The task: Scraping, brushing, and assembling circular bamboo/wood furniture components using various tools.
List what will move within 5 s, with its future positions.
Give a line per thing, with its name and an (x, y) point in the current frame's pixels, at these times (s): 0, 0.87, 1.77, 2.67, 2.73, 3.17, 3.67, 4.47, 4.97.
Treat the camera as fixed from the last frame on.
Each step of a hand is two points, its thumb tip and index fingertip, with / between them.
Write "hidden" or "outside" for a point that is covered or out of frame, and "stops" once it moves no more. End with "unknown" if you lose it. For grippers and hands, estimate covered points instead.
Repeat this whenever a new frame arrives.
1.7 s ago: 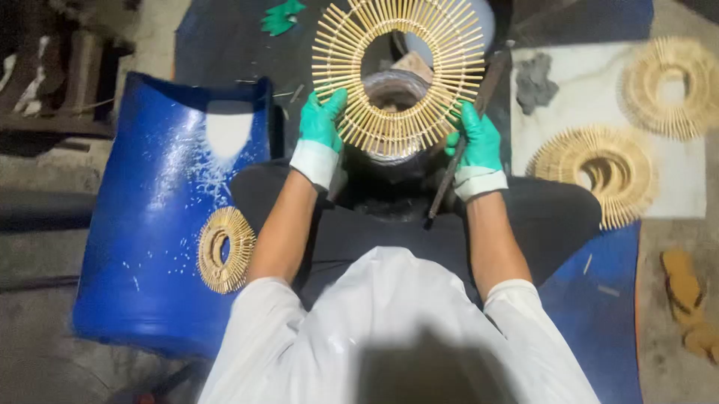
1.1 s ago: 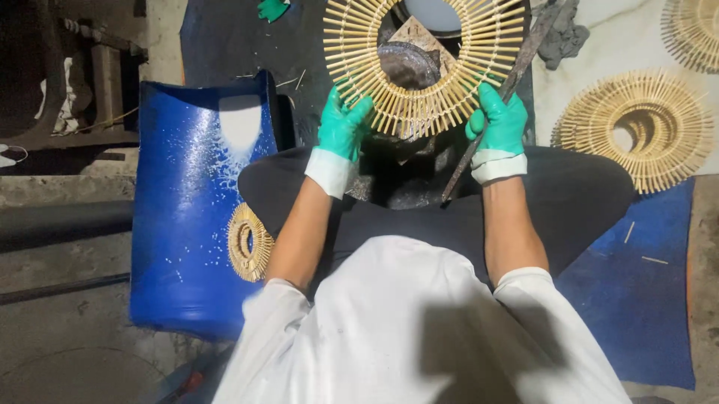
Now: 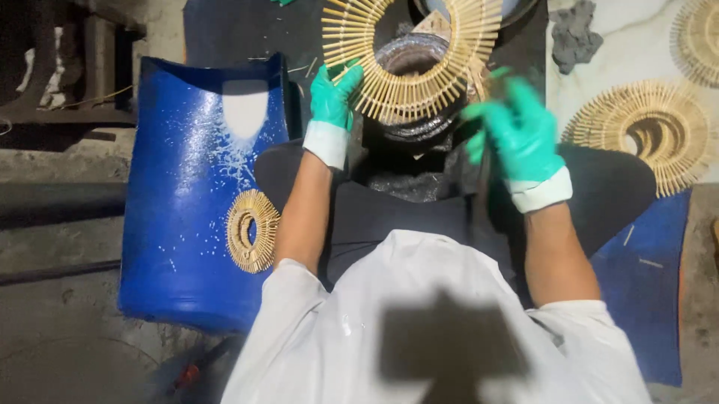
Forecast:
large spoked bamboo ring: (411, 36) (425, 41) (412, 41) (415, 45) (426, 46) (406, 33) (407, 38) (400, 38) (404, 46)
long dark metal scraping blade: (485, 151) (458, 149) (462, 152) (457, 146) (456, 147) (454, 130) (461, 160) (449, 136) (457, 164)
right hand: (502, 99)/(506, 70) (440, 128)/(430, 114) (441, 125)/(428, 113) (442, 127)/(432, 115) (443, 123)/(430, 113) (442, 111)/(430, 103) (441, 125)/(428, 110) (434, 118)/(422, 111) (436, 132)/(424, 120)

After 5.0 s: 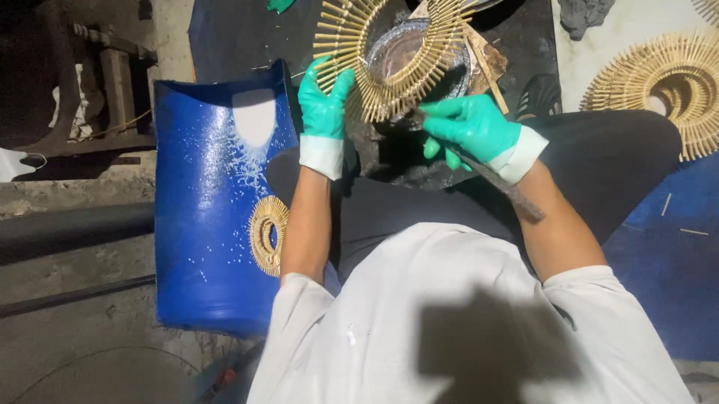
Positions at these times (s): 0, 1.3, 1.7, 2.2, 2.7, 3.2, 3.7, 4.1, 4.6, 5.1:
large spoked bamboo ring: (394, 38) (382, 22) (390, 31) (388, 33) (393, 38) (396, 39) (397, 43) (398, 41) (396, 51) (399, 50)
long dark metal scraping blade: (461, 151) (454, 125) (449, 131) (455, 137) (461, 153) (449, 139) (457, 147) (460, 152) (454, 140) (470, 148)
left hand: (350, 76)/(335, 58) (356, 84)/(338, 64) (347, 81)/(335, 71) (349, 85)/(333, 72) (348, 87)/(333, 72) (357, 87)/(339, 69) (348, 90)/(332, 75) (351, 89)/(340, 78) stops
right hand: (434, 121)/(421, 110) (435, 99)/(417, 91) (429, 114)/(417, 104) (432, 109)/(421, 109) (432, 116)/(420, 108) (430, 113)/(415, 104) (430, 116)/(422, 119) (430, 117)/(418, 114) (431, 110)/(420, 103) (436, 119)/(425, 112)

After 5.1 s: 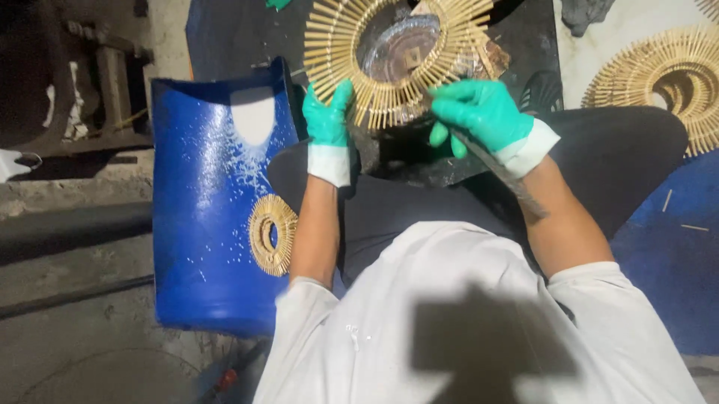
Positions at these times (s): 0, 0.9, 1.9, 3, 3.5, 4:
large spoked bamboo ring: (398, 40) (395, 48) (395, 54) (402, 59) (394, 67) (396, 57)
long dark metal scraping blade: (470, 140) (478, 69) (475, 80) outside hidden hidden
round wooden mold with square peg: (411, 58) (411, 58) (411, 58) (411, 77) (411, 81) (406, 71)
left hand: (347, 86)/(334, 73) (381, 126)/(377, 88) (352, 82)/(333, 64) (379, 73)/(362, 55) (384, 75)/(365, 58) (389, 75)/(370, 50)
right hand: (436, 110)/(425, 104) (445, 48)/(452, 51) (452, 34)/(457, 46) (491, 13)/(502, 20) (389, 37)/(404, 30) (457, 2)/(472, 9)

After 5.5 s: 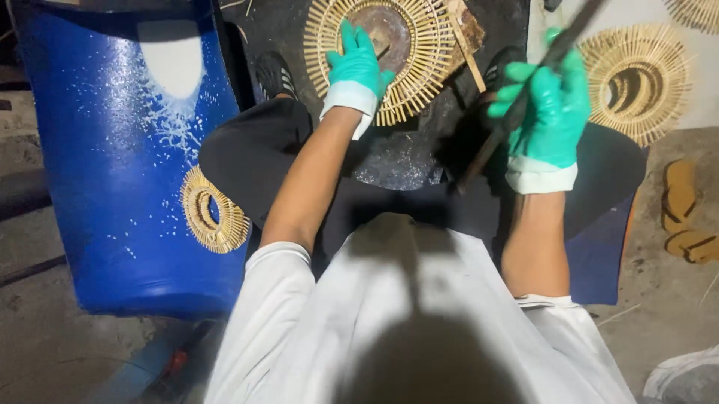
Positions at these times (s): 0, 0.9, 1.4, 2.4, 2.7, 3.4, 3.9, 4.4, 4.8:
long dark metal scraping blade: (526, 95) (462, 134) (466, 132) (459, 134) (456, 133) (456, 111) (447, 120) (462, 131) (462, 122)
left hand: (388, 76)/(356, 27) (389, 71)/(349, 23) (380, 81)/(353, 20) (378, 79)/(369, 14) (386, 70)/(360, 8) (385, 71)/(356, 11) (387, 72)/(373, 9) (386, 71)/(378, 13) (386, 76)/(369, 16)
right hand: (542, 74)/(559, 37) (464, 116)/(461, 103) (467, 115)/(461, 103) (462, 117)/(455, 108) (461, 120)/(457, 108) (462, 106)/(455, 94) (452, 106)/(452, 94) (466, 113)/(459, 106) (468, 109)/(461, 97)

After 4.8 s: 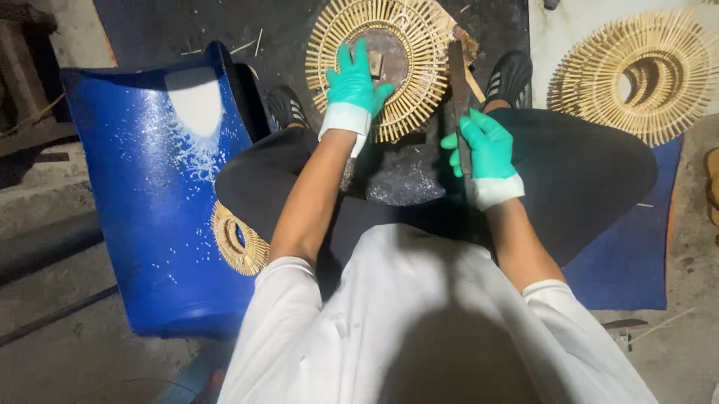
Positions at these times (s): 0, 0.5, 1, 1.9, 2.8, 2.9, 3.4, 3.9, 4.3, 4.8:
long dark metal scraping blade: (464, 132) (454, 132) (466, 138) (468, 140) (474, 163) (486, 146) (487, 141) (488, 142) (490, 146) (493, 148)
left hand: (386, 96)/(364, 43) (389, 94)/(361, 41) (383, 98)/(369, 39) (384, 103)/(369, 51) (373, 107)/(369, 46) (362, 105)/(367, 49) (375, 100)/(354, 42) (383, 101)/(356, 40) (383, 103)/(365, 42) (379, 112)/(366, 48)
right hand: (465, 121)/(458, 109) (457, 119)/(451, 108) (468, 124)/(464, 118) (466, 128)/(461, 120) (468, 128)/(465, 118) (504, 110)/(503, 92) (434, 120)/(430, 117) (443, 119)/(441, 105) (442, 126)/(439, 114) (450, 123)/(448, 112)

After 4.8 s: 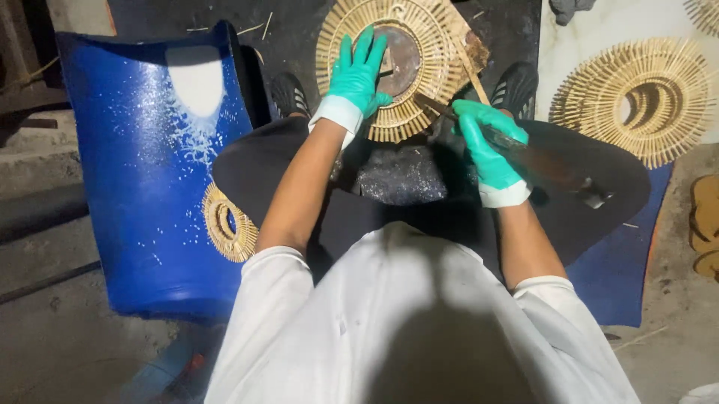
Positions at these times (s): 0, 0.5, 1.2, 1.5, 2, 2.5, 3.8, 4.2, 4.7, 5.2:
large spoked bamboo ring: (389, 62) (391, 66) (396, 74) (400, 76) (398, 80) (401, 85) (405, 80) (413, 81) (413, 80) (420, 80)
long dark metal scraping blade: (510, 147) (511, 143) (521, 95) (489, 102) (472, 7) (472, 7) (472, 7) (472, 7) (472, 7) hidden
round wooden mold with square peg: (385, 62) (388, 67) (395, 74) (398, 78) (400, 90) (408, 97) (408, 92) (416, 89) (417, 88) (420, 80)
left hand: (386, 104)/(379, 37) (382, 107)/(351, 53) (348, 82)/(342, 62) (346, 82)/(345, 65) (362, 69)/(356, 52) (400, 52)/(396, 48) (372, 68)/(371, 50) (370, 83)/(377, 64) (382, 93)/(376, 62) (356, 80)/(358, 62)
right hand: (463, 119)/(462, 109) (469, 117)/(467, 104) (535, 64)/(555, 90) (486, 78)/(507, 88) (502, 37)/(510, 48) (410, 50)/(431, 58) (442, 44)/(467, 62) (437, 42)/(459, 54) (422, 38)/(453, 49) (529, 48)/(540, 64)

